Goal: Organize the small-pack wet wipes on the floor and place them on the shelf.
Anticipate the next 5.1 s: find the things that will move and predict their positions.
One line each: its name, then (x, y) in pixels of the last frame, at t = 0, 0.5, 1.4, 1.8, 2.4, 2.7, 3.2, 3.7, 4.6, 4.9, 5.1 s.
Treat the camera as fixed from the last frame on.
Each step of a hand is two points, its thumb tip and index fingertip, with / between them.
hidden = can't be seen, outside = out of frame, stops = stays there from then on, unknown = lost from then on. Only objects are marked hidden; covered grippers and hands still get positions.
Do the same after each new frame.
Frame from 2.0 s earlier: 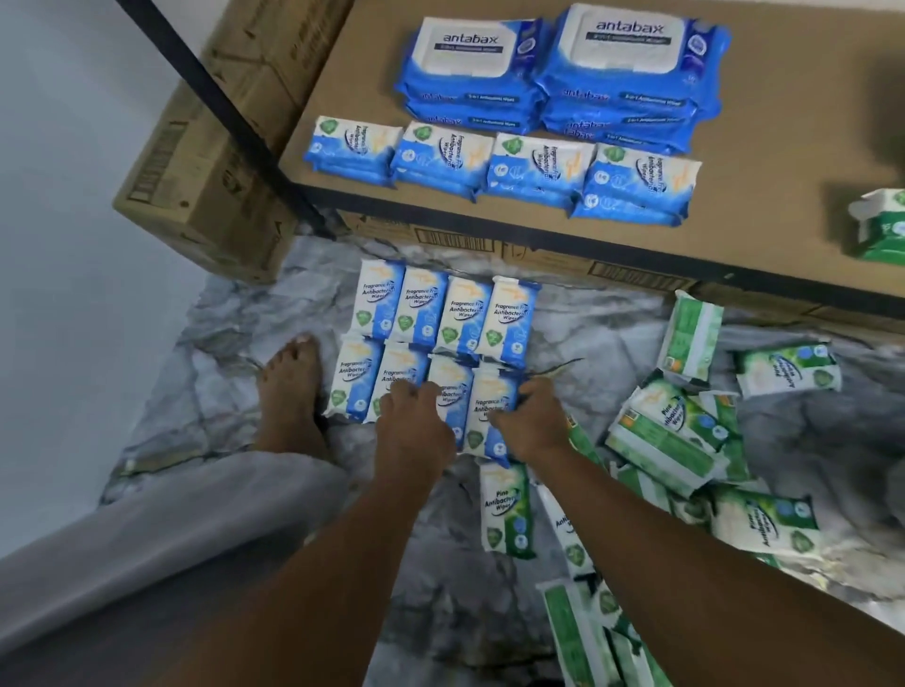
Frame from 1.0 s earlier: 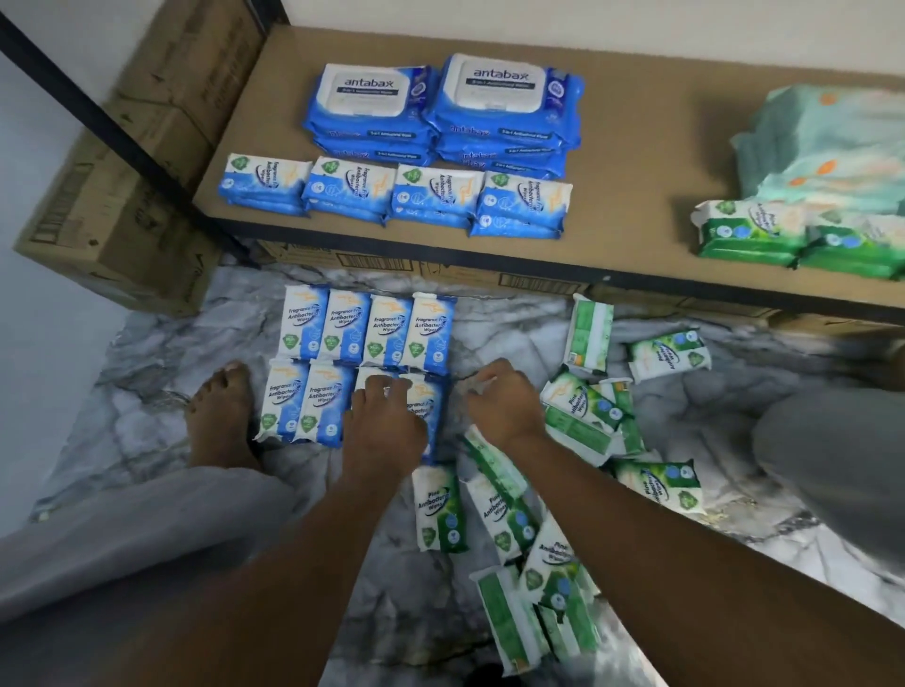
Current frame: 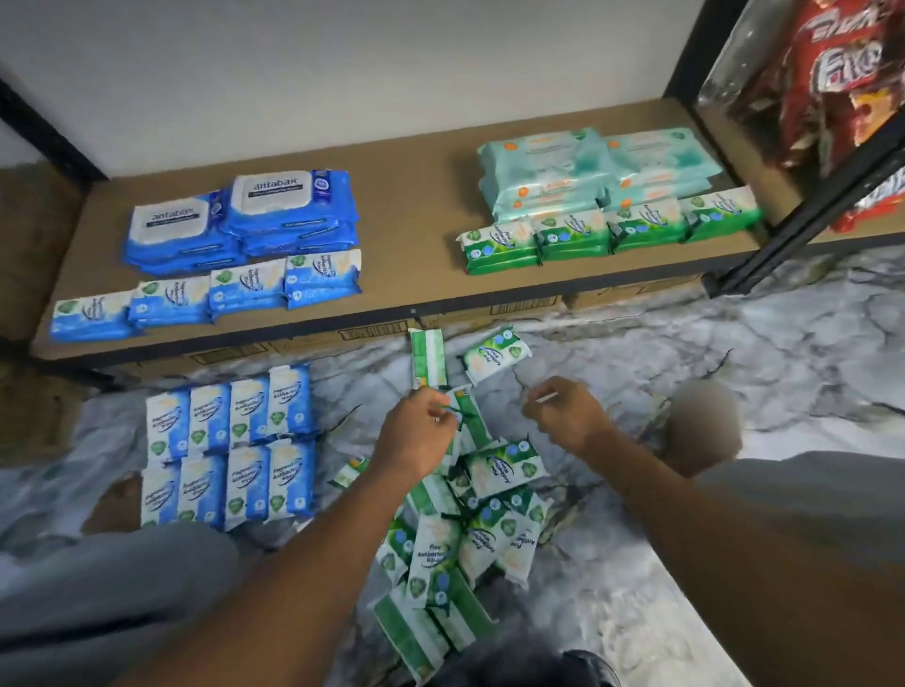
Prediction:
small green wet wipes pack: (428, 358) (430, 353) (477, 341) (509, 319) (599, 349) (625, 353) (632, 345) stops
small green wet wipes pack: (495, 354) (488, 356) (556, 338) (596, 311) (660, 347) (666, 355) (665, 343) stops
small green wet wipes pack: (435, 416) (435, 416) (435, 416) (435, 416) (435, 416) (435, 416) (435, 416) (435, 416) (432, 414) (447, 414) (464, 385)
small green wet wipes pack: (505, 467) (505, 467) (505, 467) (505, 467) (505, 467) (505, 467) (505, 467) (505, 467) (506, 471) (515, 432) (529, 392)
left hand: (450, 411)/(447, 401) (435, 369)/(421, 353) (470, 346)/(474, 329) (527, 321)/(521, 317) (598, 355)/(605, 338) (624, 356)/(630, 340) (628, 347)/(629, 329) (566, 342)/(566, 325) (442, 408)/(396, 401) (468, 405)/(418, 403) (467, 380)/(457, 365)
right hand: (523, 410)/(528, 406) (506, 372)/(497, 353) (560, 336)/(573, 314) (597, 307)/(606, 287) (670, 346)/(668, 331) (677, 357)/(676, 342) (682, 343)/(675, 328) (608, 325)/(603, 311) (522, 463)/(500, 432) (531, 435)/(520, 418) (540, 401)/(541, 383)

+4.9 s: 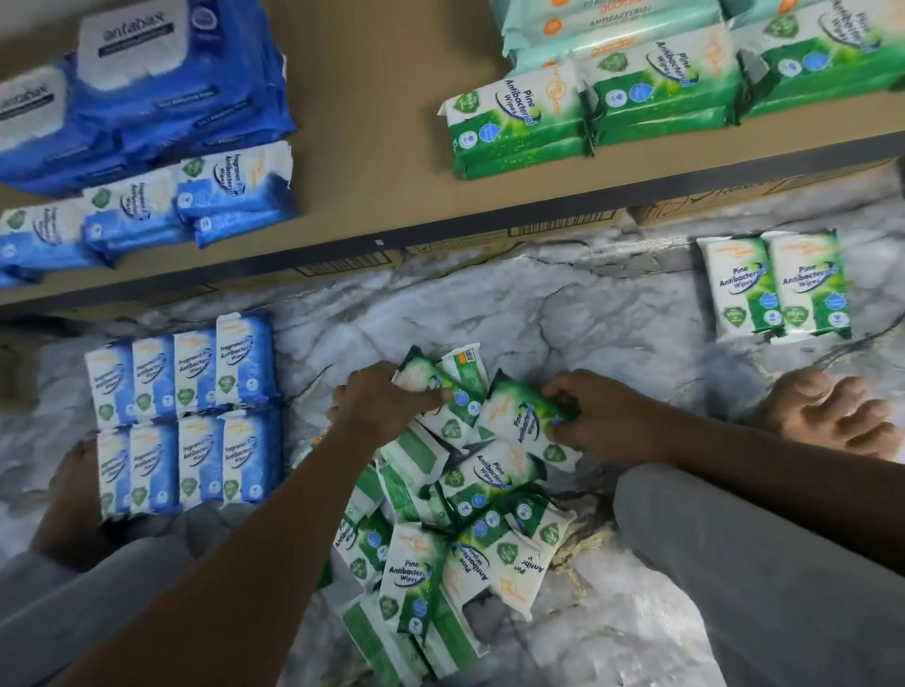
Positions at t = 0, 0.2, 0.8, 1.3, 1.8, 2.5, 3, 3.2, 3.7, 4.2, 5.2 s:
small green wet wipes pack: (437, 387) (457, 352) (594, 319) (602, 307) (610, 294) stops
small green wet wipes pack: (529, 421) (554, 364) (653, 312) (661, 300) (668, 287) stops
small green wet wipes pack: (414, 455) (414, 455) (414, 455) (414, 455) (414, 455) (414, 455) (413, 423) (418, 420) (598, 390) (668, 308) (721, 287)
small green wet wipes pack: (465, 377) (465, 377) (465, 377) (465, 377) (465, 377) (465, 377) (460, 397) (465, 397) (657, 352) (728, 286) (749, 277)
left hand: (458, 387)/(402, 367) (460, 348)/(446, 324) (596, 306)/(576, 270) (609, 345)/(601, 299) (620, 333)/(610, 288) (416, 405)/(398, 376) (416, 415)/(373, 382) (418, 406)/(375, 374) (582, 376)/(563, 343) (639, 295)/(613, 258) (726, 282)/(666, 278)
right hand: (550, 431)/(537, 402) (568, 383)/(574, 353) (668, 326)/(660, 295) (678, 337)/(666, 289) (693, 326)/(672, 281) (511, 417)/(511, 404) (480, 419)/(487, 366) (478, 420)/(492, 363) (661, 388)/(674, 328) (721, 302)/(760, 297) (738, 297)/(731, 261)

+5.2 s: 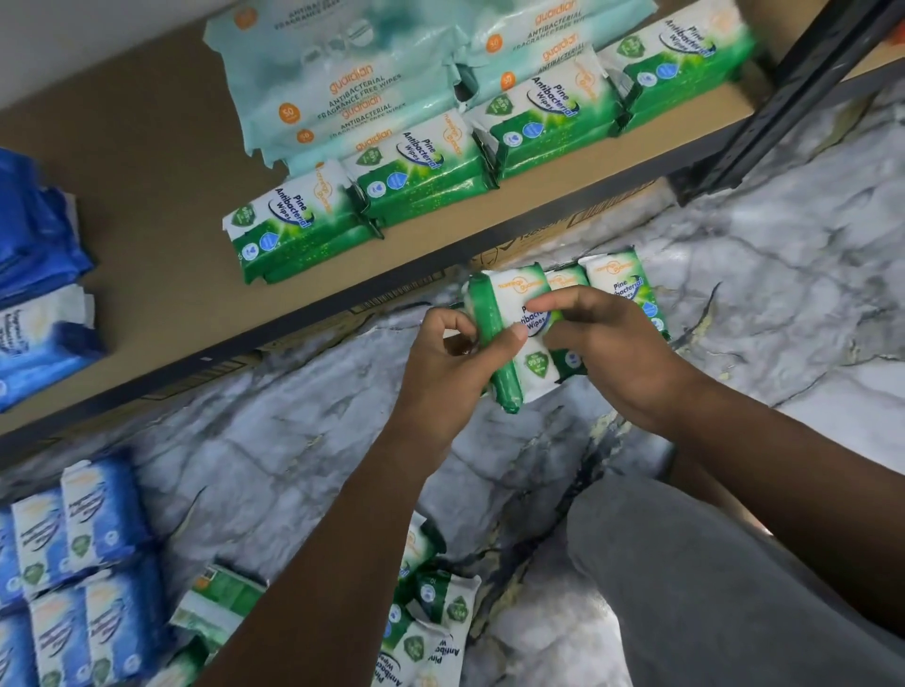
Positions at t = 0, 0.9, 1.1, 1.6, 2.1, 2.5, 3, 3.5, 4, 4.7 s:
small green wet wipes pack: (506, 343) (603, 421) (600, 417) (610, 412) (605, 418) stops
small green wet wipes pack: (537, 323) (657, 407) (654, 401) (656, 391) (660, 397) stops
small green wet wipes pack: (419, 545) (419, 545) (419, 545) (419, 545) (419, 545) (419, 545) (386, 559) (406, 553) (322, 570) (282, 566)
small green wet wipes pack: (385, 660) (385, 660) (385, 660) (385, 660) (385, 660) (385, 660) (385, 660) (397, 662) (461, 633) (255, 575)
left hand: (520, 331)/(476, 336) (602, 440)/(597, 404) (601, 436)/(591, 389) (610, 426)/(592, 381) (533, 427)/(524, 391) (336, 515)/(329, 473) (331, 613)/(330, 570) (377, 602)/(367, 543) (293, 637)/(283, 607) (252, 638)/(274, 581)
right hand: (543, 338)/(525, 308) (668, 426)/(654, 396) (672, 429)/(652, 384) (677, 408)/(650, 371) (595, 374)/(578, 351) (441, 454)/(428, 440) (423, 599)/(434, 572) (447, 633)/(460, 606) (504, 584)/(501, 575) (340, 546)/(314, 529)

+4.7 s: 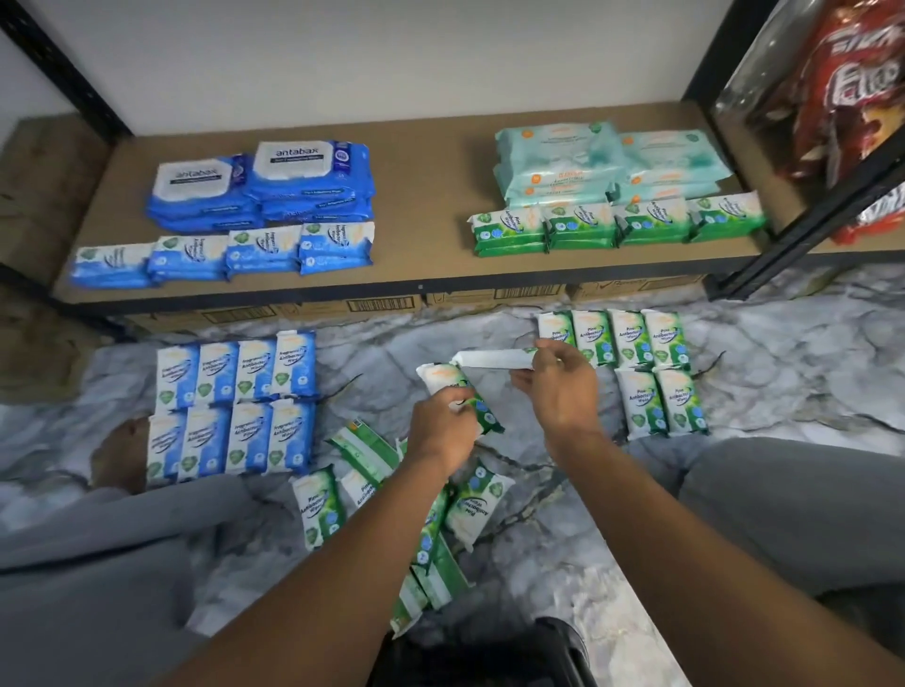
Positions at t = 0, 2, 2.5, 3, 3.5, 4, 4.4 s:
small green wet wipes pack: (460, 397) (561, 402) stops
small green wet wipes pack: (498, 360) (601, 398) stops
small green wet wipes pack: (431, 524) (431, 524) (431, 524) (431, 524) (424, 509) (422, 518) (432, 485)
small green wet wipes pack: (478, 504) (478, 504) (478, 504) (478, 504) (476, 501) (462, 513) (483, 482)
left hand: (465, 405)/(476, 386) (564, 423)/(564, 400) (559, 423)/(563, 397) (425, 451)/(421, 435) (426, 524)/(416, 504) (415, 518)/(405, 504) (425, 484)/(417, 474)
right hand: (544, 356)/(532, 347) (597, 425)/(602, 405) (585, 408)/(598, 391) (488, 459)/(485, 448) (481, 513)/(506, 502) (477, 518)/(466, 486) (502, 490)/(503, 463)

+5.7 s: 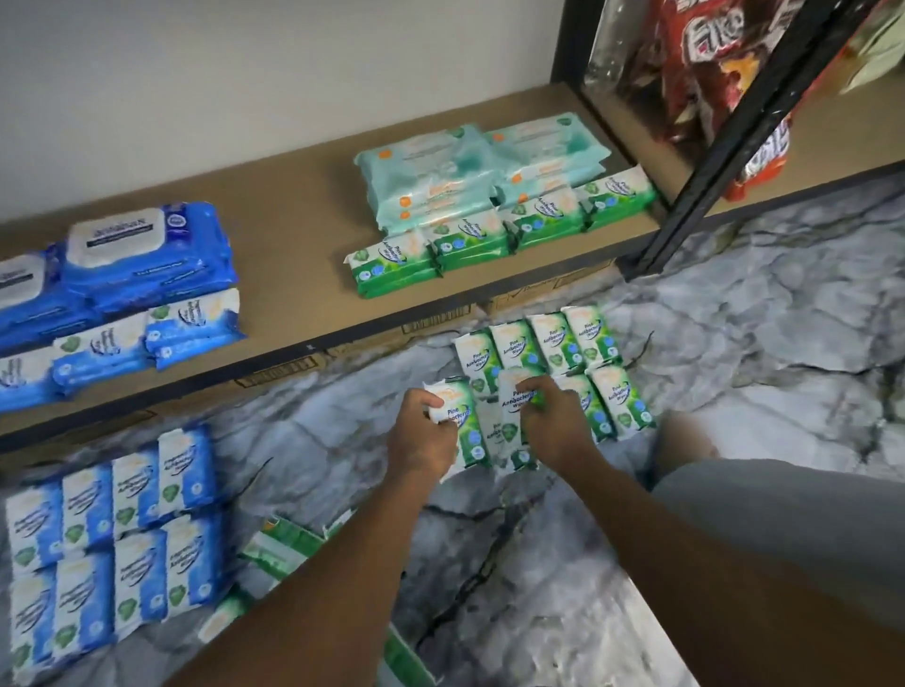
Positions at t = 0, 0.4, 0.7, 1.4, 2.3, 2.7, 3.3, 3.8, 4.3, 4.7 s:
small green wet wipes pack: (455, 424) (480, 364) (482, 353) stops
small green wet wipes pack: (512, 419) (515, 346) stops
small green wet wipes pack: outside outside outside outside outside outside (343, 562) (364, 519) (455, 481) (439, 438)
small green wet wipes pack: (383, 685) (383, 685) (383, 685) (383, 685) (383, 685) (378, 674) (442, 496) (502, 480) (537, 462) (543, 446)
left hand: (445, 421)/(439, 405) (466, 370)/(466, 354) (474, 366)/(475, 345) (449, 384)/(446, 362) outside outside (363, 549)/(360, 516) (384, 496)/(390, 496) (464, 483)/(454, 450) (453, 452)/(449, 424)
right hand: (531, 406)/(516, 395) (531, 352)/(513, 336) (532, 355)/(516, 331) (500, 385)/(502, 366) (387, 681)/(394, 660) (377, 676)/(396, 620) (450, 512)/(458, 484) (503, 469)/(501, 467) (548, 458)/(546, 427) (543, 437)/(550, 414)

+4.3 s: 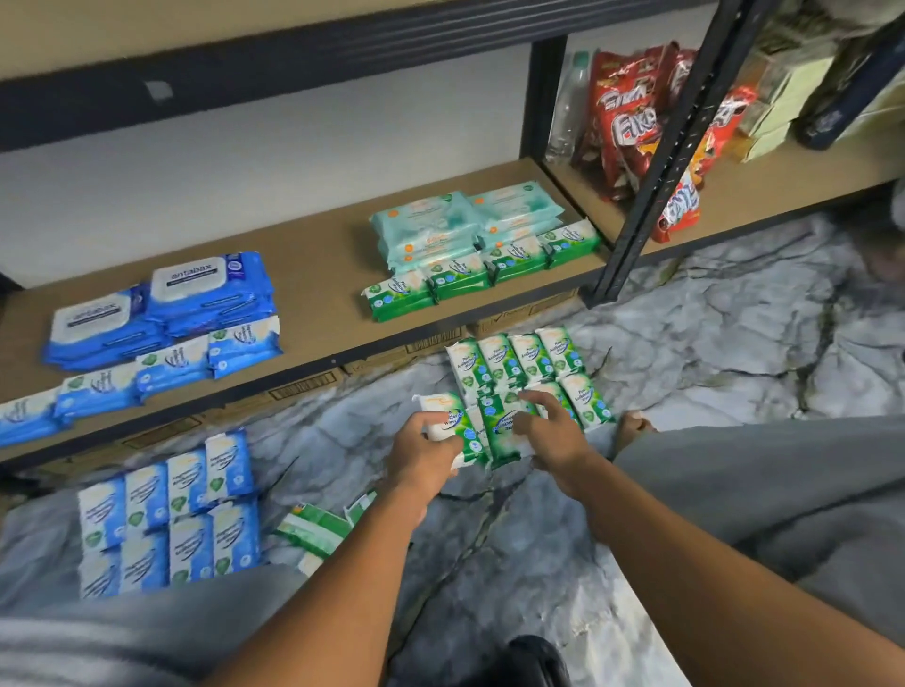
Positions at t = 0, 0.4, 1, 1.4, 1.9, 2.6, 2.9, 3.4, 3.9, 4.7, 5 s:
small green wet wipes pack: (450, 429) (437, 399) (452, 411) (501, 390) (530, 341) (532, 347) stops
small green wet wipes pack: (509, 424) (512, 410) (522, 410) (553, 388) (561, 334) (556, 342) stops
small green wet wipes pack: (314, 531) (314, 531) (314, 531) (314, 531) hidden hidden hidden hidden (314, 528) (339, 493) (354, 460)
small green wet wipes pack: (361, 509) (361, 509) (361, 509) (361, 509) (361, 509) (361, 509) (361, 509) (361, 509) (370, 525) (398, 472) (421, 435)
left hand: (457, 440)/(449, 418) (448, 415)/(445, 394) (458, 421)/(456, 400) (507, 402)/(505, 380) (540, 349)/(536, 333) (546, 365)/(532, 338) (547, 362)/(532, 336) (407, 417)/(393, 402) (317, 538)/(299, 531) (336, 490)/(334, 475) (346, 467)/(349, 445)
right hand: (517, 422)/(516, 402) (512, 405)/(517, 391) (542, 387)/(559, 396) (553, 371)/(560, 366) (554, 316)/(571, 317) (562, 341)/(563, 322) (561, 335)/(569, 319) (436, 399)/(441, 390) (378, 517)/(389, 502) (402, 467)/(406, 456) (437, 429)/(420, 422)

